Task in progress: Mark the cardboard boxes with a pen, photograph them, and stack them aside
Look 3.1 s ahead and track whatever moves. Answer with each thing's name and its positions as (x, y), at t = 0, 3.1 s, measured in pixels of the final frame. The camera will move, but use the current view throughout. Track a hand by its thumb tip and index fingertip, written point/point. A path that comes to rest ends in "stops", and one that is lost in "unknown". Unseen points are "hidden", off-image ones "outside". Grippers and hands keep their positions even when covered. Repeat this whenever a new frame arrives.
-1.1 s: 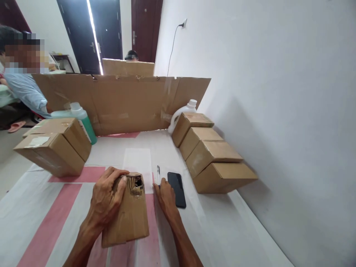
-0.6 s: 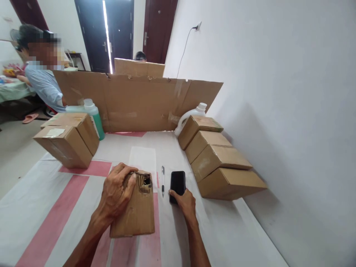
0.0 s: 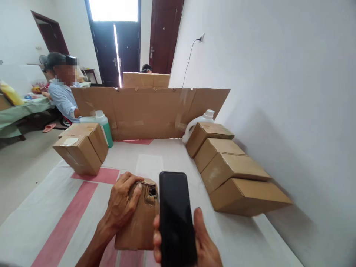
black smartphone: (177, 219) (190, 216)
left hand: (139, 184)/(145, 183) (91, 224)/(96, 199)
right hand: (194, 208)/(159, 217) (162, 215)/(146, 209)

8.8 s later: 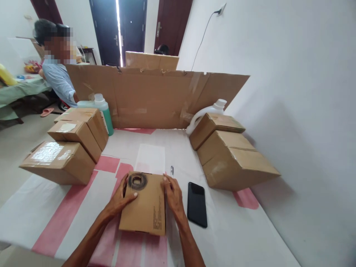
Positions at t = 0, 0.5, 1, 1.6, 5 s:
cardboard box with printed ring: (144, 202) (145, 197) (149, 191) (155, 191) hidden
black smartphone: (197, 204) (197, 204) (197, 204) (197, 204) (145, 183)
black and clear pen: (172, 171) (184, 173) (167, 176) (196, 159) (180, 175)
left hand: (136, 191)/(130, 173) (138, 189)/(134, 175) (147, 186)/(142, 171) (146, 185)/(142, 171) unknown
right hand: (165, 178)/(163, 177) (181, 168)/(183, 176) (159, 173)/(158, 174) (189, 156)/(190, 162) (152, 177)/(139, 176)

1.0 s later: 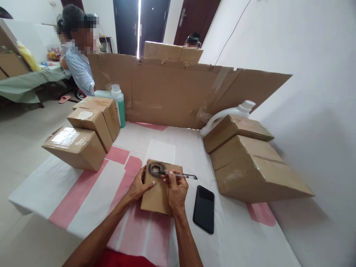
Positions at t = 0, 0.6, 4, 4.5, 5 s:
cardboard box with printed ring: (160, 188) (163, 187) hidden (171, 185) (160, 186)
black smartphone: (204, 209) (204, 209) (155, 178) (156, 180) hidden
black and clear pen: (178, 175) (212, 162) (189, 176) stops
right hand: (171, 171)/(169, 172) (204, 157)/(204, 164) (163, 174)/(150, 171) (166, 174)/(151, 171) unknown

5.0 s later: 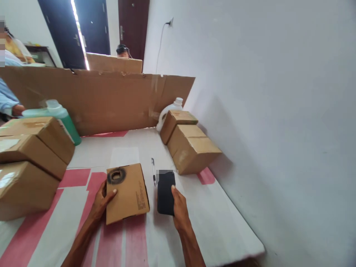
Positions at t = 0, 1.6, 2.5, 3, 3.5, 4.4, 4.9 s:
cardboard box with printed ring: (127, 193) outside outside stops
taped cardboard box with scuffed corner: (196, 155) (196, 155) (196, 155) (196, 155) (203, 159) (124, 181) (116, 169)
left hand: (117, 188)/(113, 180) outside (144, 266)/(166, 235) (191, 167)/(188, 161) (196, 180)/(180, 158) (120, 237)/(110, 203) (106, 199)/(101, 179)

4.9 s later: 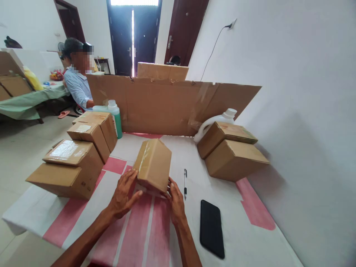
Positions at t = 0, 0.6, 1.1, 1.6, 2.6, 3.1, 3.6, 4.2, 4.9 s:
taped cardboard box with scuffed corner: (152, 167) (149, 170) (163, 173) (165, 172) (153, 206) (151, 214) (149, 209) (153, 210) (155, 209)
black and clear pen: (185, 184) (185, 184) (185, 184) (185, 184) (185, 184) (185, 184) (185, 184) (186, 178) (218, 189)
left hand: (140, 191)/(139, 171) (129, 190)/(132, 176) (156, 199)/(145, 161) (154, 181)/(158, 162) (141, 185)/(136, 175) (165, 179)/(160, 172) (159, 183)/(151, 176) (167, 194)/(158, 170) (171, 189)/(162, 170)
right hand: (172, 182)/(167, 176) (172, 187)/(167, 174) (193, 180)/(180, 169) (194, 170)/(178, 171) (173, 191)/(168, 202) (177, 190)/(167, 188) (166, 193)/(174, 177) (184, 184)/(187, 187) (202, 184)/(199, 188)

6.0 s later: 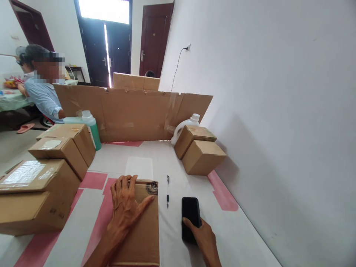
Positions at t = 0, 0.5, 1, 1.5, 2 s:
black smartphone: (191, 220) (189, 213) (161, 218) (169, 212) (193, 210)
left hand: (148, 193)/(139, 176) (146, 193)/(140, 179) (139, 197)/(136, 187) (133, 194)/(139, 180) (139, 189)/(134, 177)
right hand: (185, 216)/(190, 219) (193, 203)/(168, 203) (164, 204)/(141, 210) (167, 202)/(147, 205) (182, 200)/(158, 198)

